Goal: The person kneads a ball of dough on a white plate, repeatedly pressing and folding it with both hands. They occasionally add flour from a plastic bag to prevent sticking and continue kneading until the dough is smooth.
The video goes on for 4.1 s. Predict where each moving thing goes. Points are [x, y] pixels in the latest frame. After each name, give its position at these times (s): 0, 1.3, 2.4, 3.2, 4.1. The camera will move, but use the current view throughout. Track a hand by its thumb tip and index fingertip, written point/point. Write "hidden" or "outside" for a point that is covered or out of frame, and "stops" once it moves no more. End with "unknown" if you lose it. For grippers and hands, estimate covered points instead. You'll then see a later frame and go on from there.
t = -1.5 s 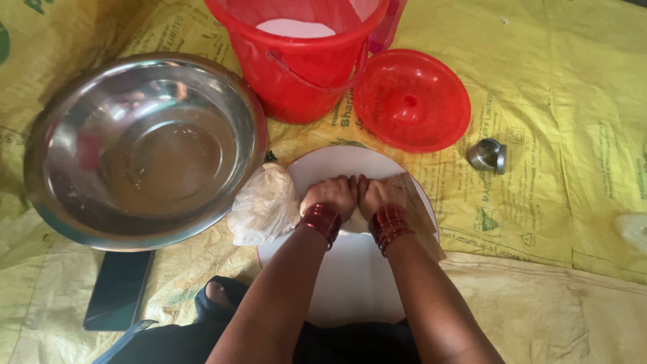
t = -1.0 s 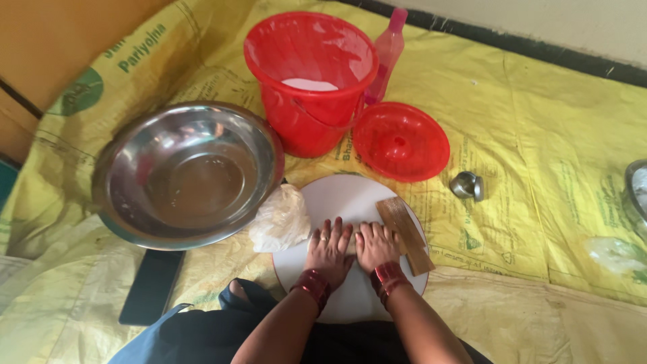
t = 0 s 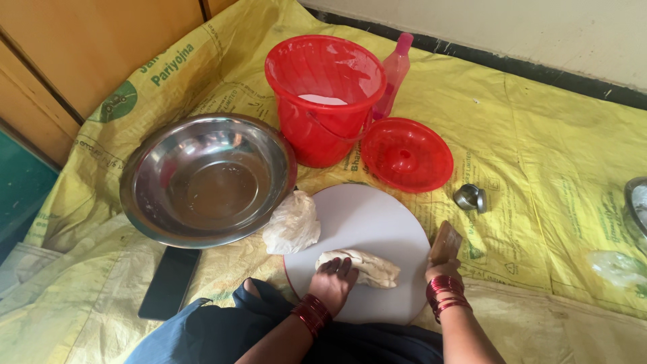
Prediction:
pale dough lump: [359, 267] [368, 251] [361, 284] [359, 264] [358, 261]
left hand: [348, 283]/[354, 269] [372, 210]/[360, 227] [349, 295]/[351, 262] [358, 273]/[350, 249] [357, 257]/[342, 249]
right hand: [426, 260]/[449, 258] [370, 210]/[374, 226] [362, 298]/[362, 265] [363, 266]/[364, 247] [362, 249]/[374, 252]

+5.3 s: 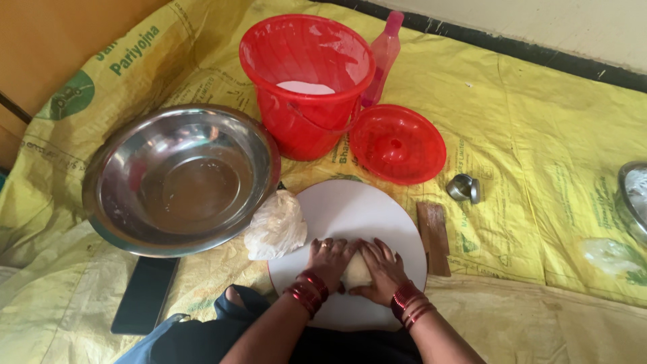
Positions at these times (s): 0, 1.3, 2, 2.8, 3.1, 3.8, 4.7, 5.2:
pale dough lump: [356, 269] [358, 232] [356, 259] [364, 279] [360, 279] [353, 262] [348, 253] [350, 256]
left hand: [343, 291]/[357, 237] [356, 237]/[336, 226] [345, 286]/[344, 243] [340, 312]/[351, 286] [341, 319]/[348, 289] [339, 302]/[350, 286] [324, 310]/[349, 278] [328, 296]/[356, 272]
right hand: [352, 294]/[360, 240] [360, 232]/[375, 226] [364, 299]/[371, 243] [399, 252]/[400, 249] [384, 265]/[392, 265] [348, 266]/[383, 236] [353, 212]/[363, 223] [358, 242]/[366, 223]

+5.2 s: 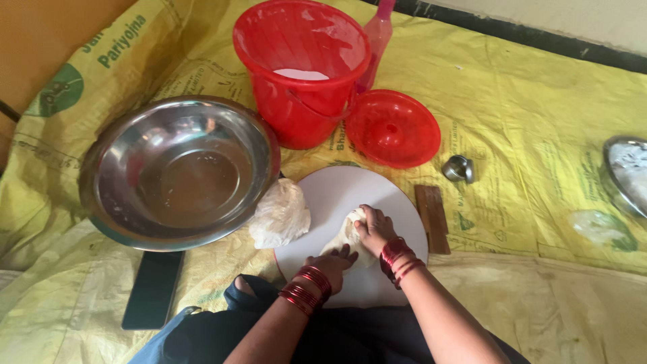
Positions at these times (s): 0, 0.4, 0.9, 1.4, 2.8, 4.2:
pale dough lump: [350, 239] [350, 240] [342, 230] [334, 226] [357, 248] [363, 239]
left hand: [332, 278]/[357, 254] [339, 260]/[351, 249] [359, 298]/[374, 278] [350, 312]/[349, 303] [359, 268]/[341, 220] [378, 250]/[354, 218]
right hand: [357, 225]/[364, 206] [346, 277]/[364, 218] [345, 227]/[355, 202] [340, 215]/[351, 200] [359, 261]/[351, 221] [372, 230]/[359, 214]

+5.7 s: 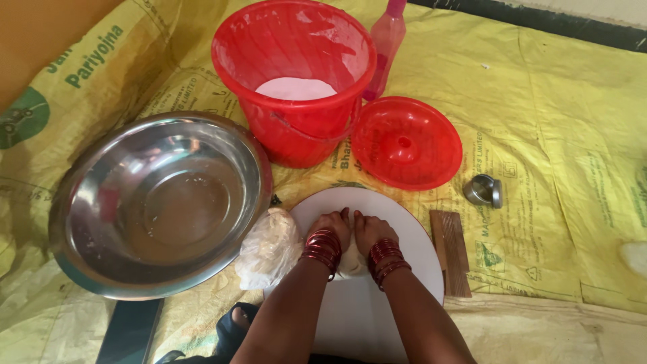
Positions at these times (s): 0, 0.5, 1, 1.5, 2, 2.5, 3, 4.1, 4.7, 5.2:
pale dough lump: [351, 253] [359, 280] [362, 327] [358, 314] [353, 302] [353, 296] [368, 297] [323, 291] stops
clear plastic bag: [268, 250] [268, 250] [268, 250] [268, 250] [268, 250] [268, 250] [268, 250] [263, 251] [269, 257] [254, 273]
pale dough lump: [272, 240] [272, 240] [272, 240] [272, 240] [272, 240] [272, 240] [272, 240] [264, 247] [271, 268] [252, 282]
left hand: [347, 207]/[340, 222] [358, 270]/[351, 250] [354, 327]/[342, 270] [359, 318]/[344, 276] [352, 270]/[333, 265] [349, 262]/[331, 263] [360, 262]/[333, 239] [253, 209]/[254, 206] [256, 215]/[250, 231] [251, 227]/[236, 238]
right hand: [358, 210]/[360, 230] [367, 259]/[368, 251] [364, 316]/[369, 276] [361, 312]/[361, 276] [365, 261]/[374, 260] [366, 255]/[372, 259] [399, 241]/[407, 230] [264, 261]/[276, 238] [295, 226]/[297, 226] [271, 262]/[286, 244]

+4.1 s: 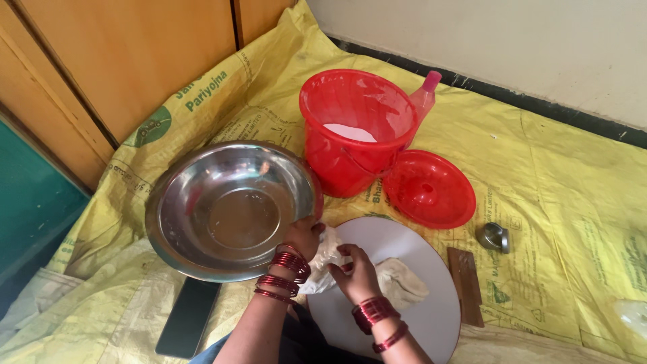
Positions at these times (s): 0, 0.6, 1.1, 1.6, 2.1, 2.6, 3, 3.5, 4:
clear plastic bag: [323, 261] [342, 260] [326, 272] [321, 282] [335, 276] [384, 275] [387, 298] [382, 301] [384, 289]
pale dough lump: [323, 258] [341, 270] [322, 280] [320, 285] [320, 286] [365, 263] [366, 285] [372, 281] [376, 273]
left hand: [322, 224]/[320, 222] [347, 221]/[339, 233] [339, 230]/[324, 238] [335, 237]/[321, 238] [346, 237]/[339, 240] [345, 254]/[329, 234] [343, 316]/[347, 250] [353, 313]/[370, 259] [362, 271]/[361, 252]
right hand: [328, 267]/[338, 249] [363, 238]/[362, 239] [339, 266]/[350, 254] [340, 271]/[327, 265] [319, 286]/[314, 264] [375, 267]/[384, 243] [376, 286]/[384, 270] [399, 275]/[386, 273] [413, 277]/[399, 273]

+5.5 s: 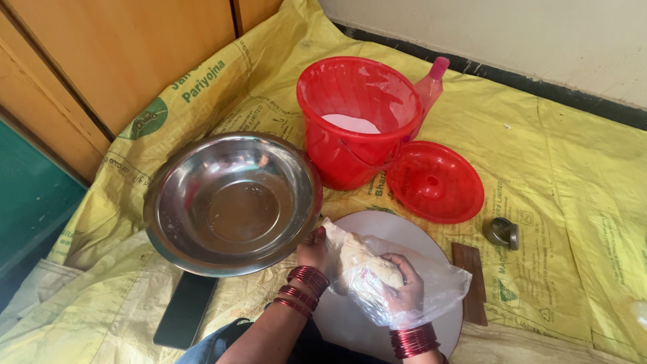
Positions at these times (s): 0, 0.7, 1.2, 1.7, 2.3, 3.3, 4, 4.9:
clear plastic bag: [389, 278] [371, 258] [371, 260] [381, 272] [358, 264] [364, 258] [372, 267] [332, 279]
pale dough lump: [364, 265] [375, 266] [398, 261] [392, 268] [398, 268] [406, 282] [491, 247] [417, 246]
left hand: [322, 228]/[327, 234] [305, 232]/[306, 233] [317, 234]/[311, 236] [386, 266]/[375, 247] [362, 252]/[366, 247] [358, 267]/[376, 235] [340, 251]/[359, 223] [314, 241]/[340, 227]
right hand: [374, 271]/[381, 257] [380, 282]/[396, 263] [419, 268]/[431, 254] [391, 272]/[395, 265] [408, 264]/[421, 253] [420, 292]/[430, 267] [512, 252]/[527, 234] [415, 244]/[410, 229]

